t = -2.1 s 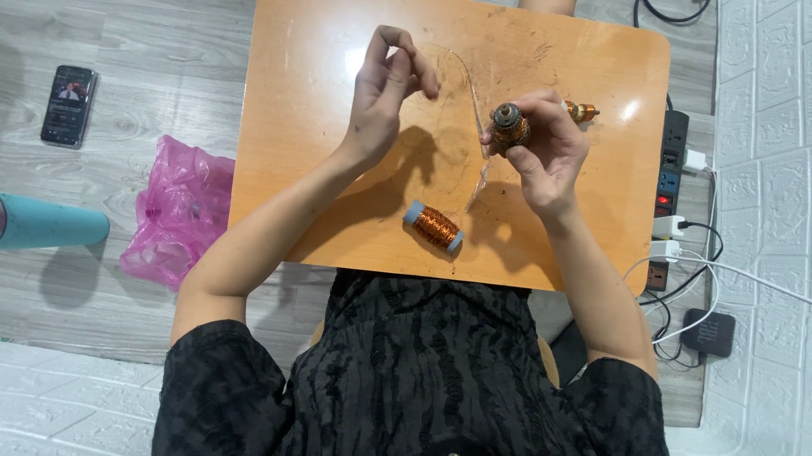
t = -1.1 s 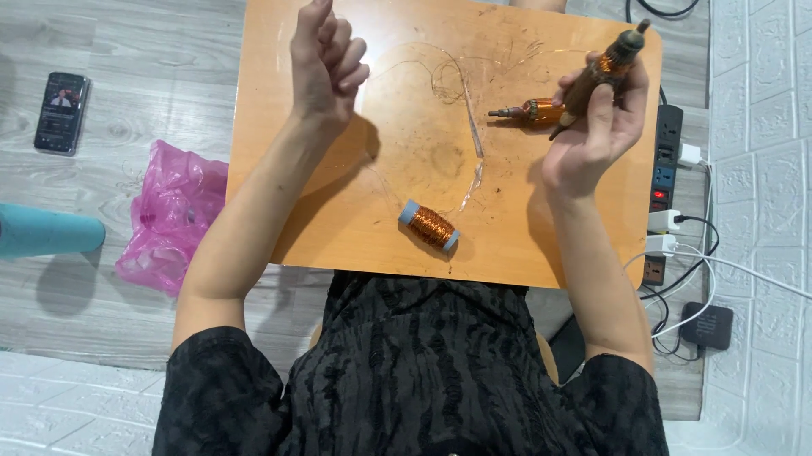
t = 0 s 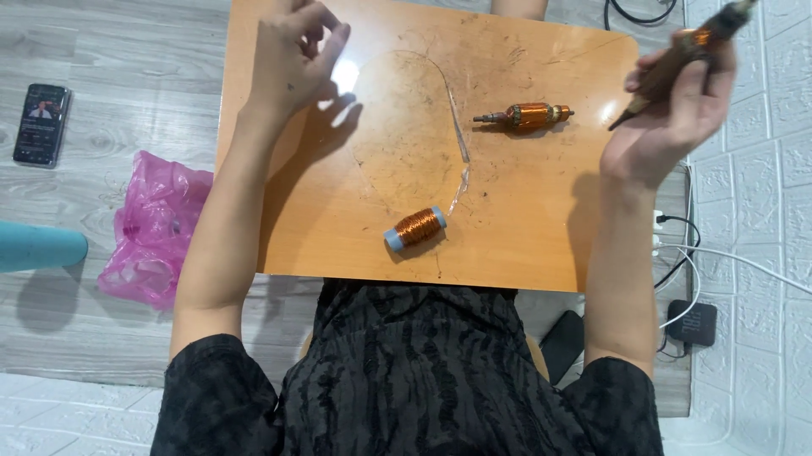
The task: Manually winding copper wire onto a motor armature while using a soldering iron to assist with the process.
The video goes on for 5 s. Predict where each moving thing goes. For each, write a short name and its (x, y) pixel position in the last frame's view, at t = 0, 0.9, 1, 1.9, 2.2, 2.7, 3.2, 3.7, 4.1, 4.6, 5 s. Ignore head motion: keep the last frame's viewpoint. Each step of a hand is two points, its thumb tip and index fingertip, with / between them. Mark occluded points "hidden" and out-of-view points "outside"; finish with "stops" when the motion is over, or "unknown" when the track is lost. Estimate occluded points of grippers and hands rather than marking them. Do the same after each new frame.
dark partly wound motor armature: (672, 68) (551, 102) (550, 102) (563, 99) (557, 100) (560, 114) (594, 90) (600, 87) (623, 82) (634, 80) (647, 80)
loose thin copper wire: (368, 48) (319, 112) (319, 118) (327, 90) (322, 109) (308, 120) (301, 114) (300, 107) (293, 97) (277, 75) (271, 63)
left hand: (342, 30)/(335, 41) (457, 135)/(453, 119) (448, 124)/(442, 117) (441, 114)/(440, 108) (454, 126)/(447, 102) (428, 111)/(432, 77) (396, 59)/(377, 26) (407, 64)/(407, 45) (409, 64)/(410, 52) (392, 52)/(394, 59) (376, 48)/(379, 52)
right hand: (698, 63)/(696, 34) (564, 108)/(554, 72) (565, 106)/(556, 73) (581, 100)/(572, 68) (576, 100)/(566, 68) (579, 119)/(563, 83) (615, 93)/(607, 56) (622, 94)/(616, 55) (648, 88)/(642, 50) (661, 86)/(654, 50) (672, 86)/(661, 51)

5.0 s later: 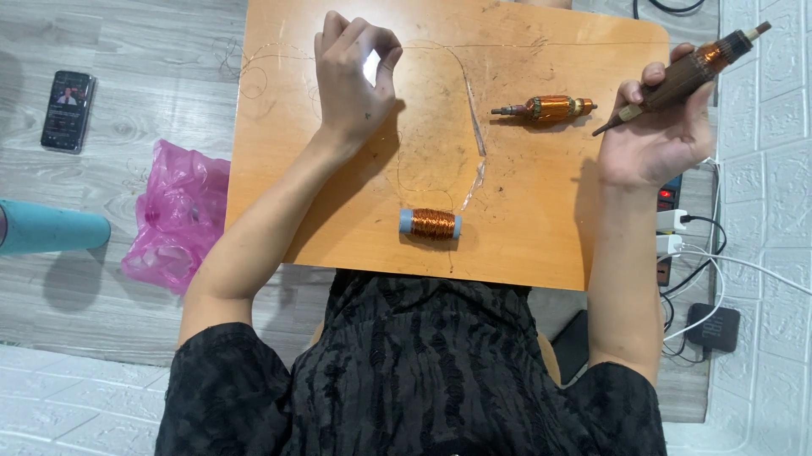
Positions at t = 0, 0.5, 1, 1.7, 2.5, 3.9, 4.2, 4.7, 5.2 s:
dark partly wound motor armature: (679, 80) (670, 79) (529, 111) (469, 133) (450, 119) (452, 136) (452, 135) (450, 122) (451, 109)
loose thin copper wire: (292, 58) (295, 42) (344, 103) (323, 126) (314, 116) (328, 75) (327, 73) (327, 70) (331, 86)
left hand: (396, 44)/(399, 48) (386, 38)/(387, 43) (494, 149)/(502, 97) (471, 111)/(483, 110) (452, 85)/(468, 84) (482, 136)/(480, 134) (480, 134)/(478, 137) (472, 119)/(473, 120) (470, 111)/(474, 83)
right hand: (705, 86)/(694, 49) (695, 84)/(688, 49) (511, 126)/(538, 91) (494, 130)/(489, 105) (496, 116)/(486, 110) (508, 112)/(505, 114) (502, 117)/(502, 120) (495, 126)/(495, 128) (493, 126)/(494, 132)

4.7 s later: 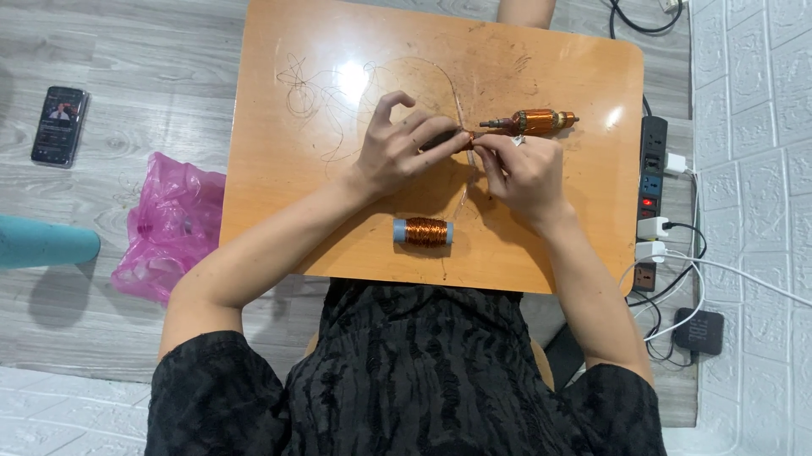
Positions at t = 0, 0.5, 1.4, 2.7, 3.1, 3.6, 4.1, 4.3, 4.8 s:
dark partly wound motor armature: (438, 138) (438, 126) (443, 132) (442, 132) (440, 129) (439, 121) (447, 138) (446, 135) (442, 125)
loose thin copper wire: (320, 89) (323, 104) (340, 113) (388, 84) (407, 80) (414, 82) (467, 91) (486, 95) (516, 99)
left hand: (458, 135)/(459, 136) (456, 128)/(459, 101) (463, 128)/(465, 123) (463, 126)/(463, 124) (455, 122)/(457, 117) (455, 127)/(451, 98) (461, 135)/(466, 130) (464, 127)/(463, 128) (452, 116)/(455, 110)
right hand: (480, 141)/(480, 143) (478, 142)/(479, 147) (480, 135)/(482, 140) (474, 130)/(480, 131) (470, 133)/(480, 136) (469, 145)/(470, 148) (483, 123)/(490, 125) (476, 129)/(486, 133) (468, 141)/(475, 145)

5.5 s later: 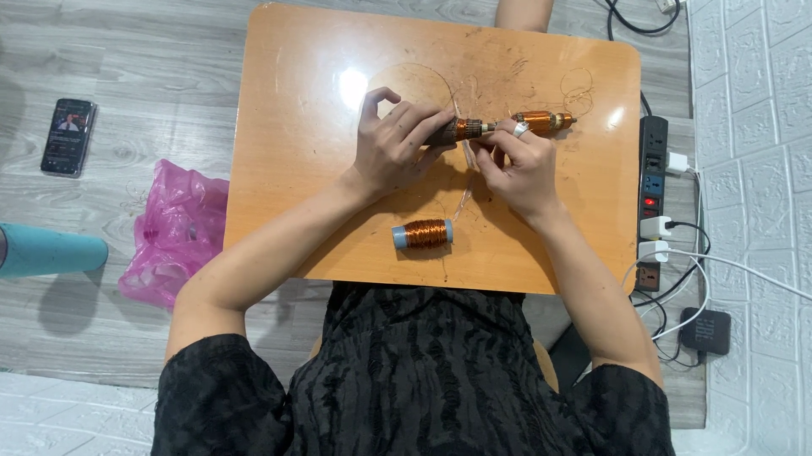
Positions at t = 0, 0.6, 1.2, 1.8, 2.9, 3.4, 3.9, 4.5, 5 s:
dark partly wound motor armature: (438, 130) (445, 145) (441, 138) (438, 131) (441, 141) (439, 136) (433, 132) (442, 142) (444, 150)
loose thin copper wire: (568, 96) (585, 114) (579, 116) (555, 107) (552, 108) (548, 108) (552, 132) (559, 140) (556, 152)
left hand: (451, 135)/(452, 110) (453, 133)/(471, 139) (453, 130)/(462, 122) (448, 126)/(453, 110) (460, 133)/(457, 131) (455, 128)/(458, 121) (450, 133)/(448, 104) (451, 139)/(467, 132) (472, 165)/(470, 128)
right hand: (475, 139)/(479, 146) (487, 129)/(490, 131) (479, 142)/(483, 140) (473, 150)/(477, 146) (475, 137)/(484, 138) (473, 140)/(476, 143) (460, 148)/(462, 154) (484, 139)/(482, 134) (470, 141)/(475, 145)

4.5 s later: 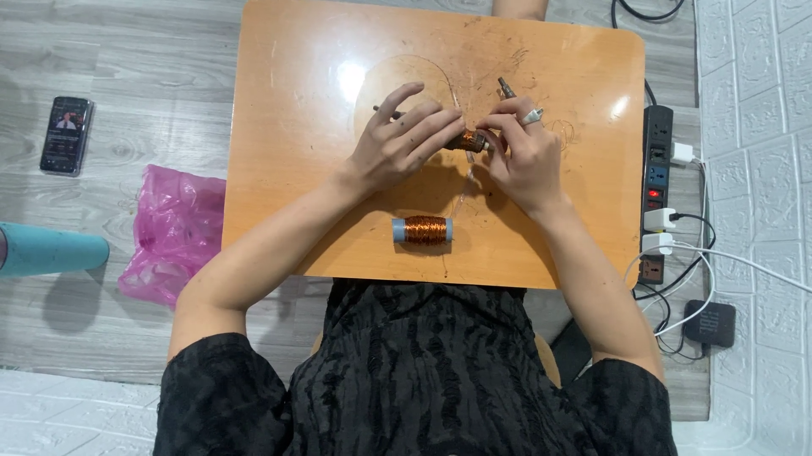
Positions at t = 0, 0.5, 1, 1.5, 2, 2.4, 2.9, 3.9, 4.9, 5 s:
dark partly wound motor armature: (441, 133) (443, 141) (422, 130) (417, 119) (414, 117) (414, 118) (426, 144) (375, 96) stops
fully wound copper motor armature: (516, 105) (516, 105) (516, 105) (517, 130) (568, 89) (564, 93) (570, 99) stops
loose thin copper wire: (561, 130) (558, 143) (494, 173) (474, 141) (474, 141) (474, 141) (500, 204) (476, 105) (438, 150) (438, 157)
left hand: (451, 129)/(467, 122) (472, 156)/(470, 118) (447, 127)/(444, 121) (421, 102)/(434, 112) (419, 97)/(432, 110) (419, 97)/(433, 109) (436, 122)/(451, 135) (365, 62)/(394, 75) (354, 54)/(386, 73) (361, 58)/(391, 80)
right hand: (485, 129)/(483, 124) (470, 132)/(475, 136) (489, 130)/(483, 125) (495, 132)/(517, 104) (557, 93)/(564, 67) (536, 89)/(549, 45) (432, 166)/(439, 130) (530, 100)/(539, 131) (513, 179)/(465, 132) (517, 140)/(475, 128)

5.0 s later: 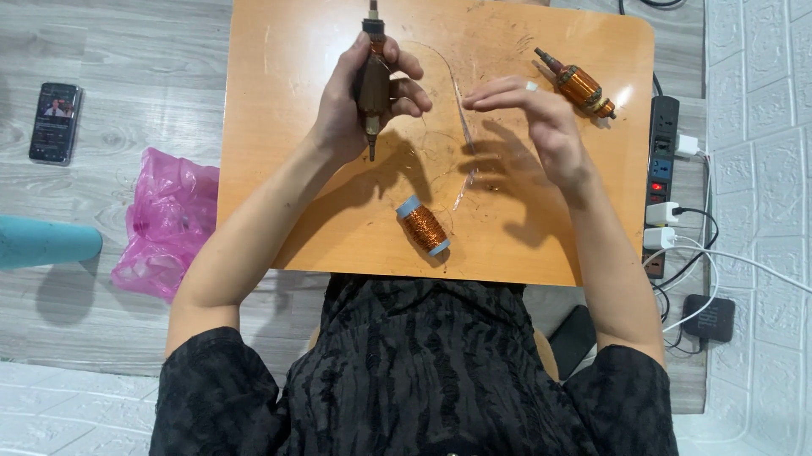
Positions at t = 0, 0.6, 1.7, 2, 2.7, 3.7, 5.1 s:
dark partly wound motor armature: (373, 84) (395, 110) (387, 96) (379, 90) (376, 89) (373, 85) (382, 91)
loose thin copper wire: (441, 147) (449, 167) (448, 163) (438, 140) (443, 135) (472, 157) (465, 133)
left hand: (359, 39)/(391, 63) (394, 72)/(416, 95) (382, 61)/(406, 78) (364, 53)/(396, 67) (362, 52)/(396, 64) (356, 48)/(392, 62) (374, 55)/(406, 71)
right hand: (522, 127)/(478, 114) (460, 162)/(456, 157) (450, 156)/(470, 144) (428, 149)/(440, 144) (428, 155)/(452, 158) (524, 110)/(511, 77) (476, 118)/(474, 119)

